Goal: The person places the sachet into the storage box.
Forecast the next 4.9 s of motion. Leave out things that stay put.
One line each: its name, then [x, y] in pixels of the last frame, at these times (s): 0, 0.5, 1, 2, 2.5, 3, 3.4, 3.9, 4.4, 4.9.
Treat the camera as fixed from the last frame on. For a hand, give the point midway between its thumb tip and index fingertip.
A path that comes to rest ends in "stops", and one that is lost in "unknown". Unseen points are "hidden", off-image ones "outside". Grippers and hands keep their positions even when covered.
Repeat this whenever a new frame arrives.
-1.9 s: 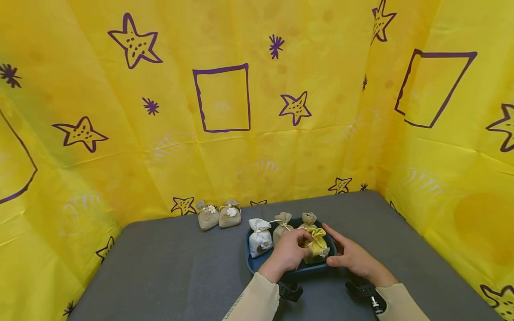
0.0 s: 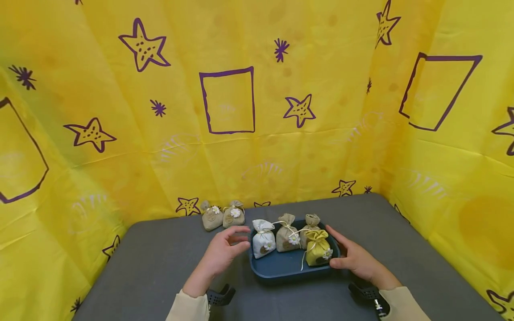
beige burlap sachet with white flower: [234, 216] [234, 216] [238, 217] [244, 223] [243, 224] [237, 238] [233, 247] [235, 248] [229, 247] [224, 234]
left hand: [247, 239] [226, 221] [226, 223] [240, 228] [243, 228] [233, 241] [228, 247] [232, 251] [224, 248] [220, 236]

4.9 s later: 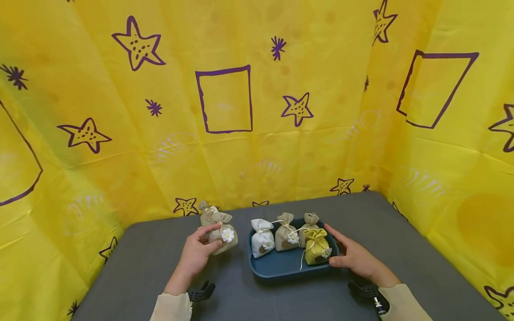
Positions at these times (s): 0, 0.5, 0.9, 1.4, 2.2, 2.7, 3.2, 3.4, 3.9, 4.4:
beige burlap sachet with white flower: [222, 235] [234, 232] [245, 234] [269, 239] [289, 243] [292, 250] stops
left hand: [218, 236] [230, 236] [241, 238] [266, 243] [287, 247] [289, 254] [290, 255] [290, 254] [282, 253] [238, 223]

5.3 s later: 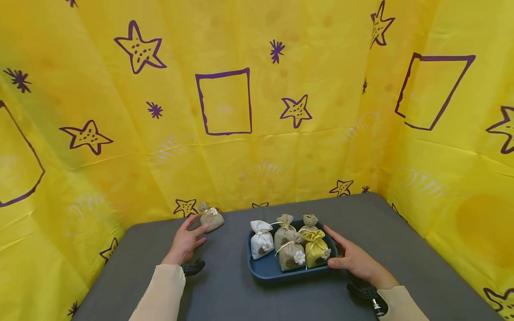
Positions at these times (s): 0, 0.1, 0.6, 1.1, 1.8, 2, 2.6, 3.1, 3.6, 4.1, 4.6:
beige burlap sachet with white flower: [211, 218] [211, 218] [212, 219] [218, 222] [230, 233] [232, 234] [231, 239] [230, 240] [226, 233] [233, 230] [248, 234]
left hand: [198, 221] [198, 221] [205, 220] [212, 226] [226, 234] [228, 236] [228, 241] [224, 241] [221, 234] [227, 231] [243, 236]

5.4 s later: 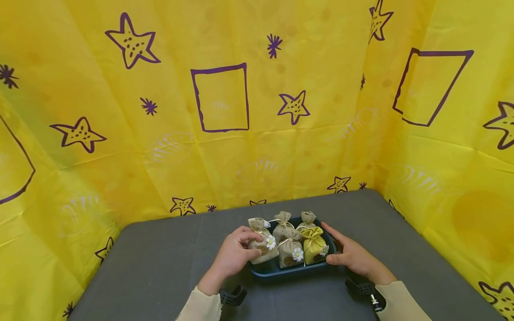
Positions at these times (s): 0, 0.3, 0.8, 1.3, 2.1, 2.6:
beige burlap sachet with white flower: [262, 244] [261, 244] [264, 252] stops
left hand: [259, 249] [258, 248] [255, 249] [242, 240] [232, 237] [231, 235]

